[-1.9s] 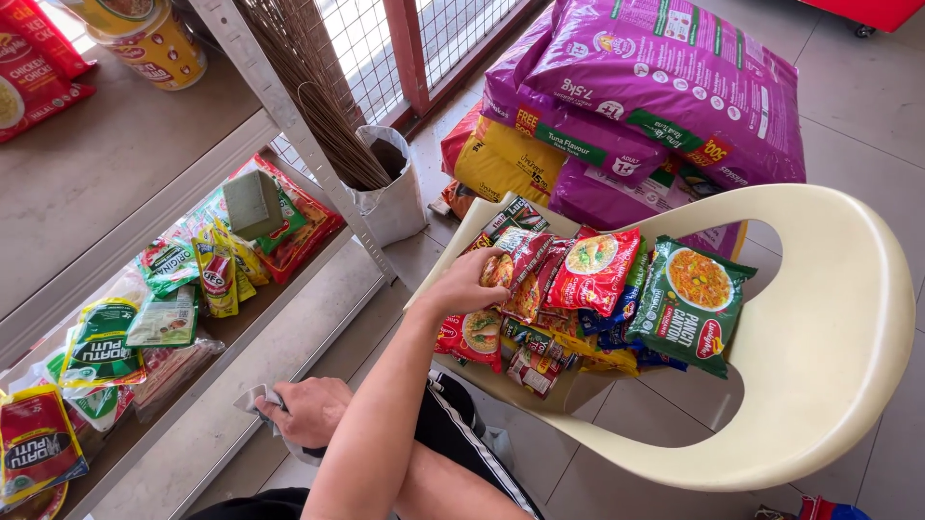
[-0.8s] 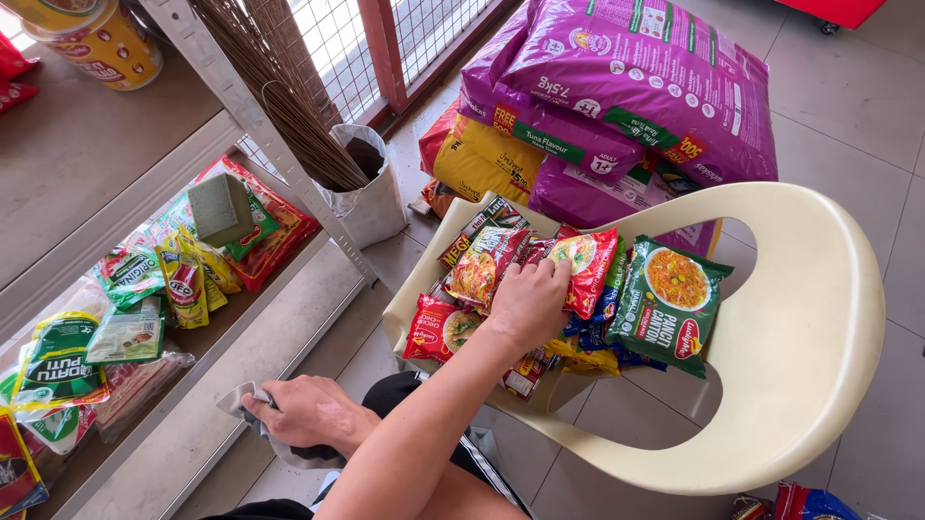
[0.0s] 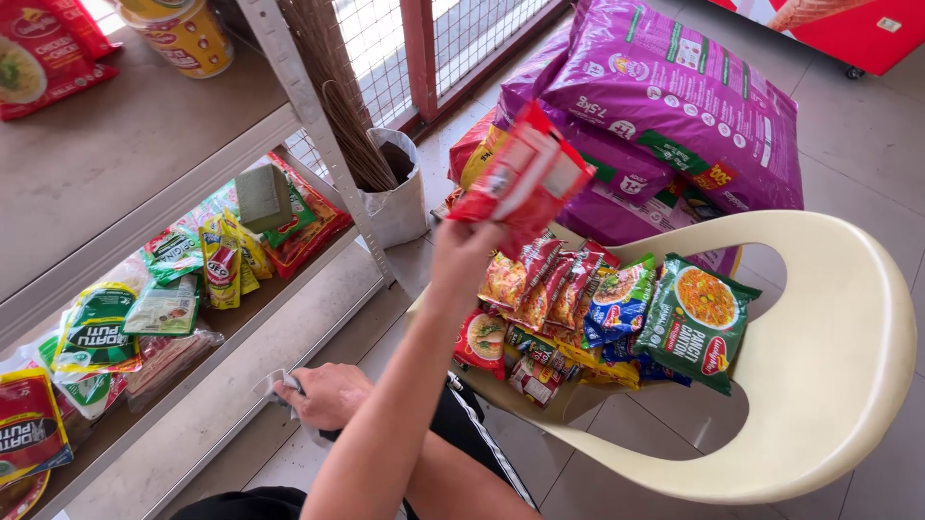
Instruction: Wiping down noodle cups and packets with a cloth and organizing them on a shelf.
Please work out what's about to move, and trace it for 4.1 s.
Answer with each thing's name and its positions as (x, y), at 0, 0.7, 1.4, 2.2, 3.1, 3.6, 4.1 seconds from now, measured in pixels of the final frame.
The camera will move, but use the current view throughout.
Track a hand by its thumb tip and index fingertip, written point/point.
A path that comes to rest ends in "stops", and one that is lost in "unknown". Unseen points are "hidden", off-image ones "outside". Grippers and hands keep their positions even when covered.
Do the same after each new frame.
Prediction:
red chicken noodle packet: (520, 179) (103, 288) (72, 308) (181, 285) (172, 216) (166, 173) (172, 339)
gray and white cloth: (286, 390) (265, 410) (6, 304) (97, 209) outside outside (4, 270)
left hand: (501, 229)/(504, 209) (37, 305)/(76, 272) (46, 280)/(100, 245) (113, 242)/(135, 239) (78, 267)/(117, 219) (83, 289)/(97, 238) (79, 281)/(118, 232)
right hand: (276, 388)/(299, 395) (250, 374)/(273, 386) (9, 313)/(37, 276) (92, 240)/(95, 188) (19, 327)/outside (15, 342)/outside (33, 323)/(6, 237)

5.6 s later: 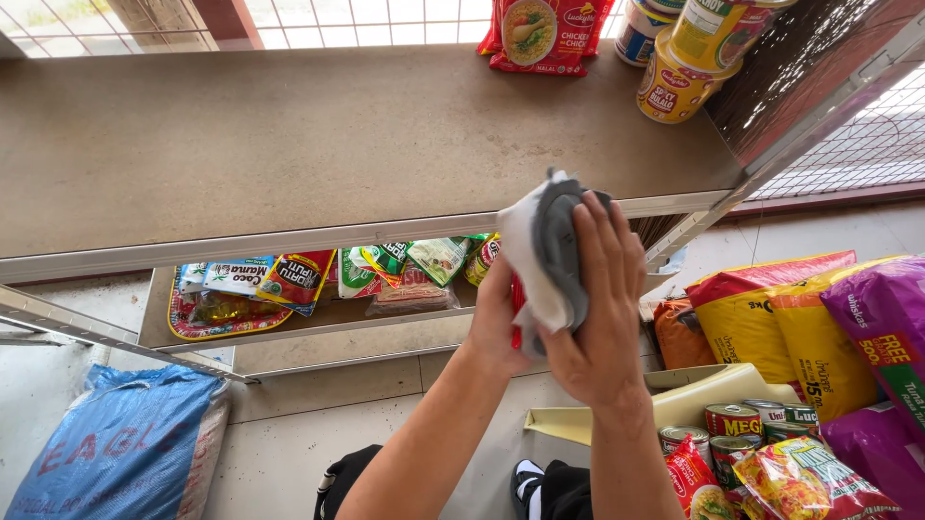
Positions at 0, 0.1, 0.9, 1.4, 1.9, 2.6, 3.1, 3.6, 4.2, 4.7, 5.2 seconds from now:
red chicken noodle packet: (517, 300) (595, 218) (522, 331) (588, 222) (584, 217) (536, 299) (544, 274) (588, 215) (545, 261) (535, 261) (532, 261)
gray and white cloth: (549, 257) (507, 280) (545, 259) (546, 294) (546, 274) (561, 266) (592, 250) (526, 272) (668, 245) (655, 247) (617, 249)
left hand: (509, 247)/(563, 227) (504, 255)/(556, 227) (513, 248)/(557, 230) (517, 239)/(565, 220) (505, 240)/(553, 226) (527, 245)/(570, 231) (521, 233)/(574, 217) (498, 246)/(544, 235) (468, 214)/(557, 206) (462, 216)/(552, 204) (468, 216)/(546, 196)
right hand: (538, 299)/(580, 212) (510, 325)/(545, 227) (532, 304)/(574, 212) (523, 324)/(550, 233) (554, 316)/(556, 233) (567, 294)/(577, 217) (605, 264)/(617, 207) (545, 305)/(551, 224) (693, 274)/(669, 259) (668, 257)/(640, 248) (606, 264)/(598, 244)

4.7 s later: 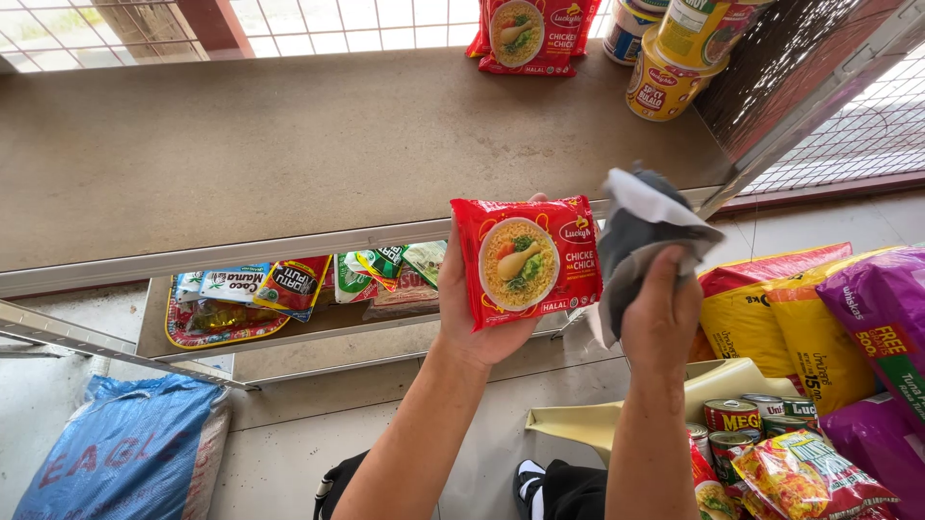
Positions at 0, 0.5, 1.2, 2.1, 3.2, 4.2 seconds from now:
red chicken noodle packet: (526, 259) (524, 258) (569, 275) (522, 201) (498, 234) (519, 279)
gray and white cloth: (646, 243) (609, 245) (624, 235) (492, 287) (564, 262) (565, 282)
left hand: (453, 215)/(541, 202) (459, 216)/(535, 194) (538, 252)/(584, 227) (496, 239)/(530, 218) (466, 213)/(529, 200) (507, 231)/(552, 229)
right hand: (659, 252)/(632, 244) (598, 261)/(590, 241) (628, 251)/(607, 221) (495, 358)/(494, 257) (595, 304)/(549, 273) (615, 327)/(557, 246)

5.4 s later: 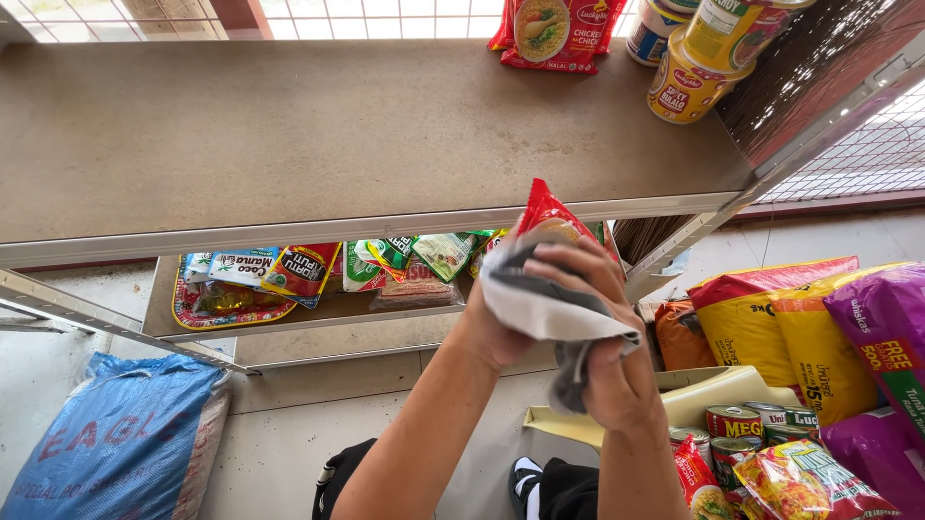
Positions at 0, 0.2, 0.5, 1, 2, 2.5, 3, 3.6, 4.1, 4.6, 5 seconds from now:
red chicken noodle packet: (549, 224) (549, 225) (536, 193) (541, 251) (529, 234) (512, 234) (508, 234) (513, 239) (522, 237) (513, 238) (495, 244)
gray and white cloth: (555, 305) (566, 311) (549, 284) (567, 273) (620, 250) (594, 250) (583, 255) (582, 261) (609, 260) (613, 257) (549, 264)
left hand: (524, 225)/(581, 239) (507, 208)/(572, 230) (507, 227)/(560, 221) (531, 228)/(580, 224) (458, 199)/(525, 187) (425, 195)/(518, 178) (422, 197)/(520, 177) (432, 201)/(526, 185) (437, 197)/(526, 184) (430, 195)/(505, 187) (431, 203)/(506, 188)
right hand: (616, 339)/(543, 258) (628, 351)/(533, 274) (627, 336)/(595, 223) (591, 265)/(596, 208) (621, 255)/(639, 209) (601, 281)/(609, 219) (603, 289)/(603, 222) (583, 278)/(585, 218) (616, 296)/(624, 216) (617, 261)/(620, 231) (541, 299)/(563, 220)

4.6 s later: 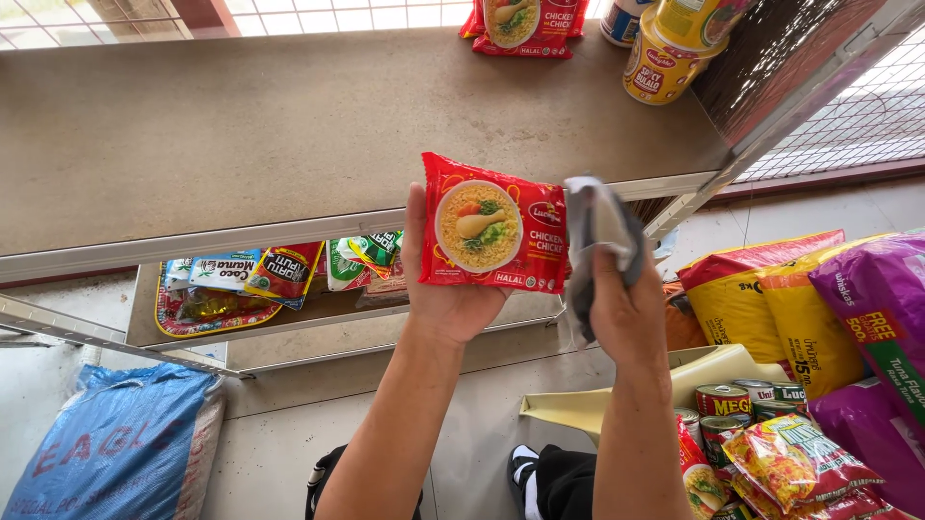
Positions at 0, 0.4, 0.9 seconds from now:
red chicken noodle packet: (494, 228) (477, 235) (492, 236)
gray and white cloth: (598, 243) (531, 252) (583, 256)
right hand: (602, 247)/(604, 216) (524, 288)/(543, 207) (594, 271)/(572, 241)

